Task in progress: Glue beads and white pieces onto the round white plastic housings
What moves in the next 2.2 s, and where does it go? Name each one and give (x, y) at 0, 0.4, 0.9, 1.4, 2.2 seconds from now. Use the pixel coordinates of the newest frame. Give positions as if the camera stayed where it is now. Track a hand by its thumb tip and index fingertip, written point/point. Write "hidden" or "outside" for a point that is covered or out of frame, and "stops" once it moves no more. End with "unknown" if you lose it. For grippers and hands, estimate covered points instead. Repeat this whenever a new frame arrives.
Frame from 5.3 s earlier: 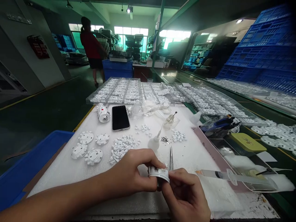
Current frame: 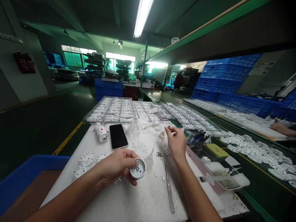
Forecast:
thin applicator stick with dark end: (165, 131) (162, 160) (146, 160) (163, 143) (162, 132)
right hand: (166, 124)/(168, 128) (186, 172)/(179, 167) (159, 169)/(152, 165) (189, 151)/(182, 151) (165, 127)/(167, 127)

